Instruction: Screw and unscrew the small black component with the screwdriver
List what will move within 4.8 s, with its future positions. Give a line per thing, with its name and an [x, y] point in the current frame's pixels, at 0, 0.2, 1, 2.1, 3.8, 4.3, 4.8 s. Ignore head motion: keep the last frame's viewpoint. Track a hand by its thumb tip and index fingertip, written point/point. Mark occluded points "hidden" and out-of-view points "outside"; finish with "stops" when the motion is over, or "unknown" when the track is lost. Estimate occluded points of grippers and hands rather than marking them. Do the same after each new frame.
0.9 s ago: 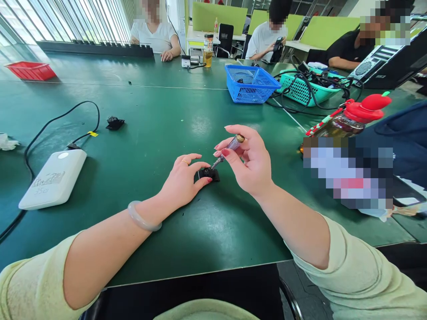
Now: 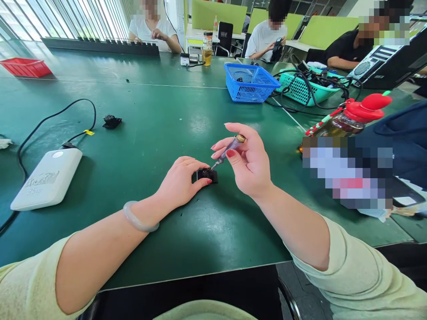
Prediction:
clear-handled screwdriver with gold cap: [228, 152] [229, 153] [228, 155] [223, 157] [216, 165] [220, 160] [224, 156]
small black component: [206, 176] [206, 177] [205, 175] [205, 174] [201, 173] [196, 174] [203, 174]
right hand: [229, 149]/[223, 128] [231, 150]/[225, 129] [228, 155]/[222, 138] [210, 164]/[215, 150] [219, 165]/[203, 161] [210, 181]/[195, 186] [221, 157]/[217, 144]

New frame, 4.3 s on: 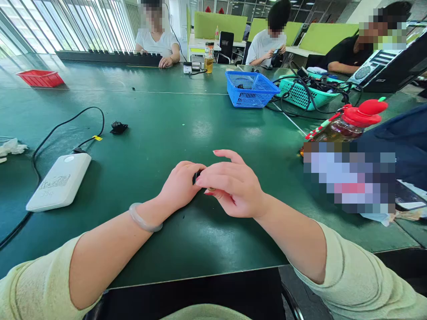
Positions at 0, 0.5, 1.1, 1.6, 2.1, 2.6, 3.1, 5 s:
clear-handled screwdriver with gold cap: [220, 165] [225, 161] [217, 176] [221, 165] [217, 170] [214, 173] [233, 154] [233, 151]
left hand: [204, 179]/[206, 178] [207, 180]/[208, 173] [206, 179]/[207, 176] [207, 180]/[208, 173] [207, 180]/[207, 176] [204, 179]/[206, 174] [205, 180]/[207, 173] [242, 251]/[271, 242]
right hand: [211, 184]/[197, 188] [221, 161]/[218, 149] [212, 178]/[211, 177] [221, 167]/[213, 160] [216, 172]/[211, 168] [218, 174]/[208, 173] [234, 154]/[237, 140] [235, 145]/[240, 136]

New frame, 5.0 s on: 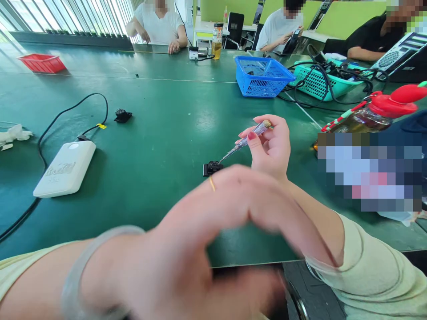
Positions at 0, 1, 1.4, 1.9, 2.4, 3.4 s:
left hand: [257, 246]/[289, 238] [213, 172]/[214, 162] [213, 171]/[213, 161] stops
right hand: [248, 133]/[255, 123] [248, 129]/[257, 113] [242, 133]/[248, 123] [250, 132]/[254, 120] [246, 132]/[252, 122] [243, 128]/[253, 118]

